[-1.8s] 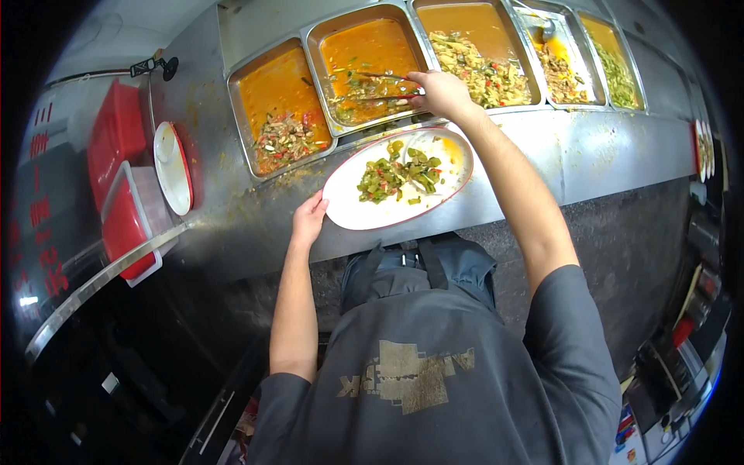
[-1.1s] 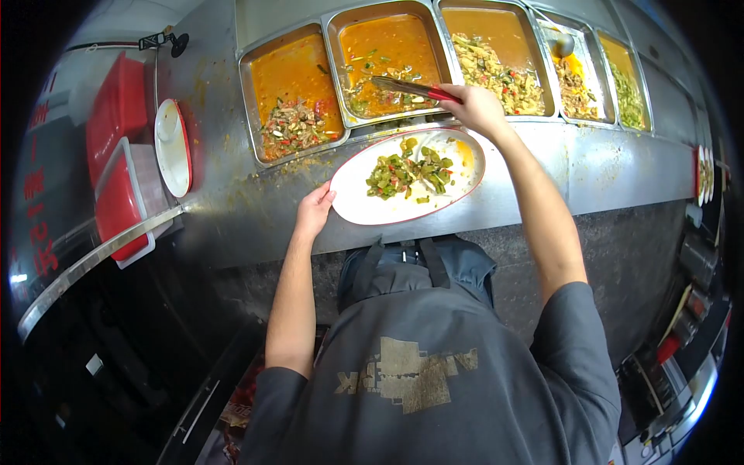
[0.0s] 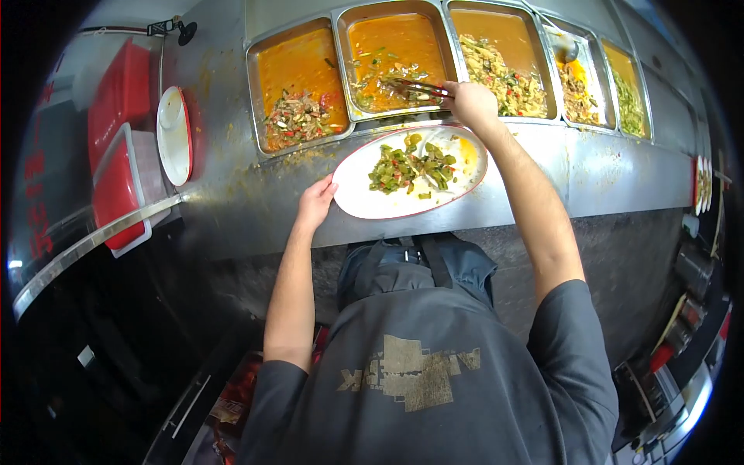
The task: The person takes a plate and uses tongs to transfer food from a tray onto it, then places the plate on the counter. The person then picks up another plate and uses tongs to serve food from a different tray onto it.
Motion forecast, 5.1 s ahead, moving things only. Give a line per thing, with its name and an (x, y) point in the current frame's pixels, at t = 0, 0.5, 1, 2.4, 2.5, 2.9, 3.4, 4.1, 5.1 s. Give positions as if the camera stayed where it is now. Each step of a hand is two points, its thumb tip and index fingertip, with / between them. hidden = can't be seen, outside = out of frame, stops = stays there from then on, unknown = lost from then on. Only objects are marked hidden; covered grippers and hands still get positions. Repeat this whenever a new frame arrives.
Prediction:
metal tongs with red handle: (425, 90) (462, 133) (478, 172) (445, 91) (440, 94) (439, 96) (477, 159) (453, 92) (439, 88)
right hand: (445, 102)/(444, 90) (497, 148)/(493, 133) (516, 186)/(511, 165) (473, 98)/(472, 91) (468, 101)/(467, 90) (466, 106)/(462, 94) (508, 169)/(503, 150) (481, 95)/(483, 96) (471, 107)/(471, 88)

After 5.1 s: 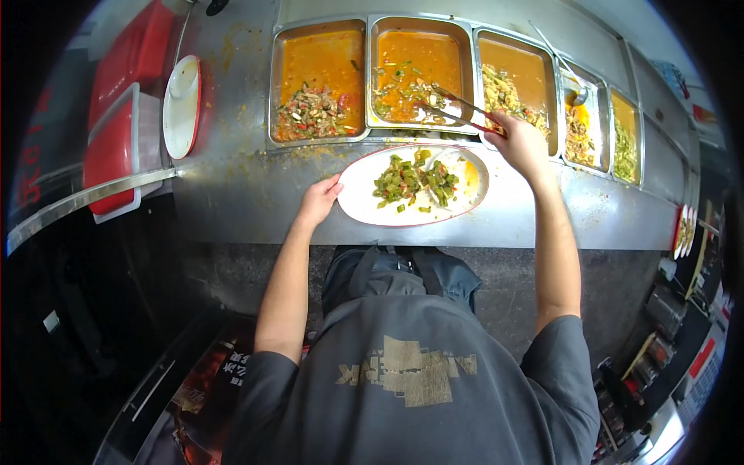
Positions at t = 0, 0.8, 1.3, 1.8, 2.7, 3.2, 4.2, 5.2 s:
metal tongs with red handle: (462, 112) (433, 99) (438, 146) (429, 105) (433, 109) (443, 180) (402, 148) (430, 108)
right hand: (488, 135)/(491, 117) (454, 116)/(455, 103) (464, 161)/(464, 145) (457, 126)/(458, 106) (462, 124)/(459, 110) (477, 193)/(473, 170) (434, 167)/(434, 149) (450, 124)/(452, 110)

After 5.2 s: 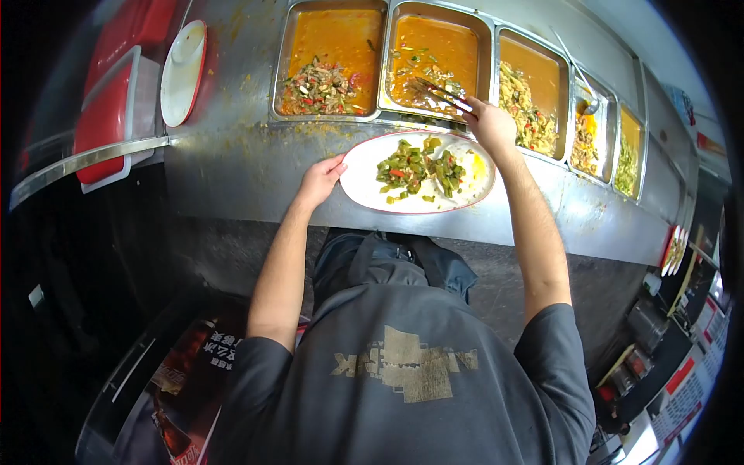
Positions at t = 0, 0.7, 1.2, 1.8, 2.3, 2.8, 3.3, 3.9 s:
metal tongs with red handle: (446, 96) (463, 167) (462, 87) (460, 86) (481, 162) (469, 88) (464, 89) (483, 174)
right hand: (465, 115)/(468, 102) (500, 179)/(493, 156) (489, 100)/(488, 79) (487, 104)/(487, 91) (512, 183)/(506, 156) (488, 111)/(492, 94) (483, 107)/(486, 101) (512, 197)/(510, 173)

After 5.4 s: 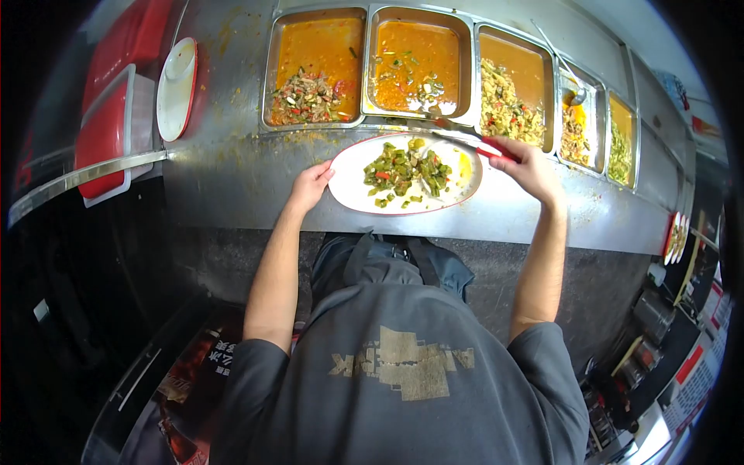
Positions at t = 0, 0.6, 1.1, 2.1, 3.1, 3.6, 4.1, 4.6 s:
white oval plate with red rim: (405, 174) (405, 174) (405, 174) (405, 172) (403, 178) (431, 218) (555, 259) (612, 258)
metal tongs with red handle: (467, 138) (436, 108) (439, 107) (512, 175) (487, 140) (531, 184) (613, 236) (640, 258)
left hand: (333, 171)/(333, 163) (333, 171)/(333, 163) (332, 170)/(332, 162) (329, 182)/(324, 172) (326, 186)/(330, 178) (342, 221)/(345, 207) (483, 250)/(480, 236) (586, 236)/(582, 226)
right hand: (491, 162)/(492, 140) (453, 128)/(459, 114) (458, 126)/(462, 118) (494, 209)/(497, 212) (482, 183)/(488, 177) (511, 226)/(514, 222) (598, 267)/(597, 264) (629, 278)/(630, 274)

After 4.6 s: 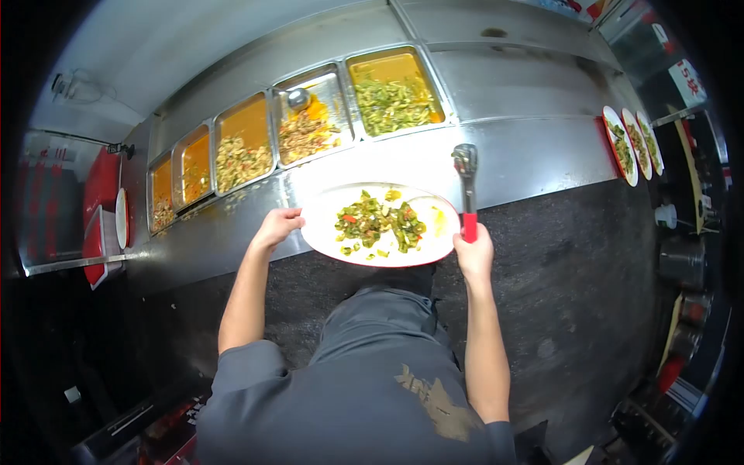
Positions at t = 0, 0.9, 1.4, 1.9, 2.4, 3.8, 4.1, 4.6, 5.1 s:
white oval plate with red rim: (380, 224) (577, 176) (590, 149) stops
metal tongs with red handle: (468, 195) (612, 187) (614, 181) (610, 180) (616, 212) (459, 342) (368, 333) (243, 290) (176, 247)
left hand: (304, 221)/(306, 213) (541, 149)/(536, 145) (567, 107)/(566, 110) (567, 104)/(566, 101) (529, 101)/(519, 86) (257, 329)/(257, 319) (236, 346)/(236, 339) (231, 368)/(233, 362) (168, 335)/(172, 332)
right hand: (459, 234)/(464, 229) (603, 206)/(606, 206) (606, 193)/(608, 194) (601, 189)/(601, 190) (602, 221)/(604, 221) (456, 348)/(450, 349) (368, 341)/(364, 343) (245, 301)/(249, 305) (178, 256)/(185, 262)

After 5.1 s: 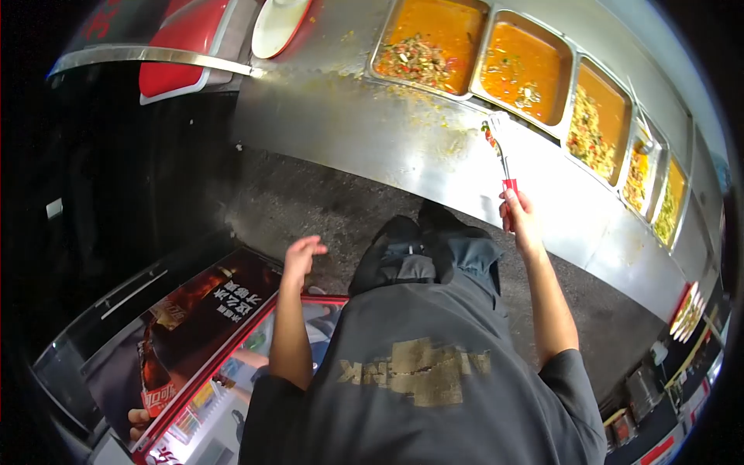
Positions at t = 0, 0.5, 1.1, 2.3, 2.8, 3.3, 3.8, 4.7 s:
metal tongs with red handle: (505, 169) (494, 135) (434, 130) (517, 178) (527, 204) (509, 186) (461, 89) (444, 71)
white oval plate with red rim: (282, 21) (282, 21) (280, 17) (364, 137) (389, 130) stops
left hand: (314, 245)/(317, 238) (265, 95)/(270, 93) (268, 59)/(266, 59) (288, 149)/(302, 140) (320, 123)/(326, 115) (327, 109)/(331, 100) stops
right hand: (509, 190)/(501, 199) (496, 161)/(486, 170) (427, 147)/(419, 155) (509, 202)/(495, 202) (518, 229)/(504, 227) (507, 205)/(490, 200) (469, 119)/(475, 127) (456, 87)/(465, 86)

